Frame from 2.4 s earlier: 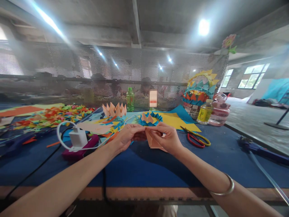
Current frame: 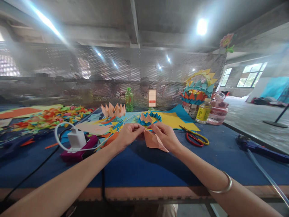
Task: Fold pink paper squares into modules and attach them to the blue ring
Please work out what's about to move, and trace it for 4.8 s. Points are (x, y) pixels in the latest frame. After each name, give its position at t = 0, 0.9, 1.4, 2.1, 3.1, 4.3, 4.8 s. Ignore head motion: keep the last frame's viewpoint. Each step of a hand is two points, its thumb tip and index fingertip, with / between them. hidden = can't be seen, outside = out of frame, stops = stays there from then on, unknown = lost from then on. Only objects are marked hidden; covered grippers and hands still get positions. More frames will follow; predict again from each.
pink paper square: (150, 137) (149, 138) (149, 139) (148, 140) (148, 140) (145, 136) (144, 135)
right hand: (151, 125)/(148, 130) (147, 128)/(151, 138) (145, 133)/(149, 139) (144, 135)/(146, 140) (144, 135)/(147, 142) (145, 133)/(151, 142) (145, 132)/(151, 140)

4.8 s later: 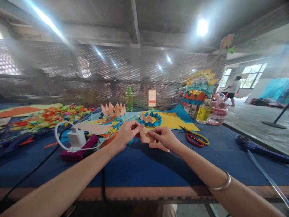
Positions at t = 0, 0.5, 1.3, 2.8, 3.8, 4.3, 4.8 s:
pink paper square: (145, 134) (145, 131) (146, 129) (149, 127) stops
left hand: (148, 127)/(142, 130) (147, 128)/(142, 130) (147, 127)/(142, 126) (145, 128)/(154, 126) (149, 131)/(151, 128) (147, 128)/(147, 130) (147, 128)/(144, 131)
right hand: (146, 132)/(152, 140) (146, 133)/(150, 140) (151, 129)/(150, 129) (153, 127)/(152, 126) (149, 130)/(151, 129) stops

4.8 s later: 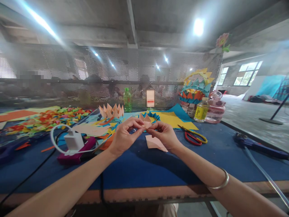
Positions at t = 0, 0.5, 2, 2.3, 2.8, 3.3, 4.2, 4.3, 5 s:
pink paper square: (147, 125) (147, 126) (147, 127) (147, 127) (147, 128) (146, 129) (145, 134) (145, 132) (146, 126)
left hand: (145, 129)/(142, 132) (145, 128)/(142, 130) (146, 130)/(142, 132) (145, 130)/(142, 131) (145, 129)/(142, 129) (145, 128)/(140, 126) (147, 136)/(147, 126) (147, 135)/(145, 123) (150, 131)/(146, 136)
right hand: (146, 130)/(150, 131) (146, 129)/(151, 126) (146, 128)/(149, 134) (145, 129)/(149, 135) (144, 131)/(149, 137) (145, 130)/(149, 136) (145, 132)/(149, 138) (145, 132)/(149, 137) (148, 129)/(150, 127)

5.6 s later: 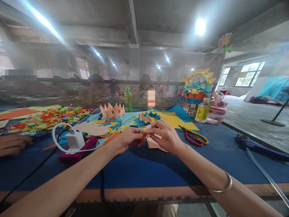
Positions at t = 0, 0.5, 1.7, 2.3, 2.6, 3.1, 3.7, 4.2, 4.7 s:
left hand: (150, 134)/(145, 139) (150, 136)/(149, 137) (151, 133)/(150, 136) (149, 133)/(148, 133) (147, 133)/(146, 133) (146, 132)/(146, 133) (145, 134)/(145, 132) (148, 131)/(144, 134) (147, 137)/(145, 137)
right hand: (150, 133)/(145, 134) (147, 135)/(145, 135) (150, 129)/(153, 123) (150, 132)/(150, 125) (149, 134)/(147, 127) (150, 130)/(148, 132) (153, 125)/(153, 130) (152, 135)/(149, 129) (157, 122)/(157, 126)

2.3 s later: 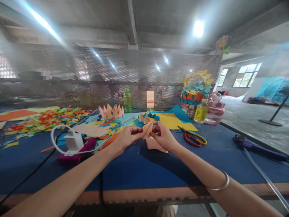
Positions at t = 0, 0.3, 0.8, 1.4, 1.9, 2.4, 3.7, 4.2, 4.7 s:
pink paper square: (148, 129) (145, 133) (146, 132) (148, 131) (146, 133) (150, 130) (144, 128) (150, 137) (156, 164)
left hand: (148, 134)/(147, 134) (146, 134)/(145, 134) (146, 133)/(146, 134) (145, 135)/(145, 133) (147, 133)/(143, 135) (146, 138)/(145, 138) (139, 126)/(136, 127) (143, 136)/(142, 138) (148, 181)/(153, 155)
right hand: (149, 133)/(149, 126) (149, 135)/(147, 128) (149, 131)/(147, 133) (152, 126)/(152, 131) (151, 136)/(149, 130) (156, 123)/(156, 127) (154, 136)/(153, 135) (156, 135)/(154, 136) (167, 160)/(161, 167)

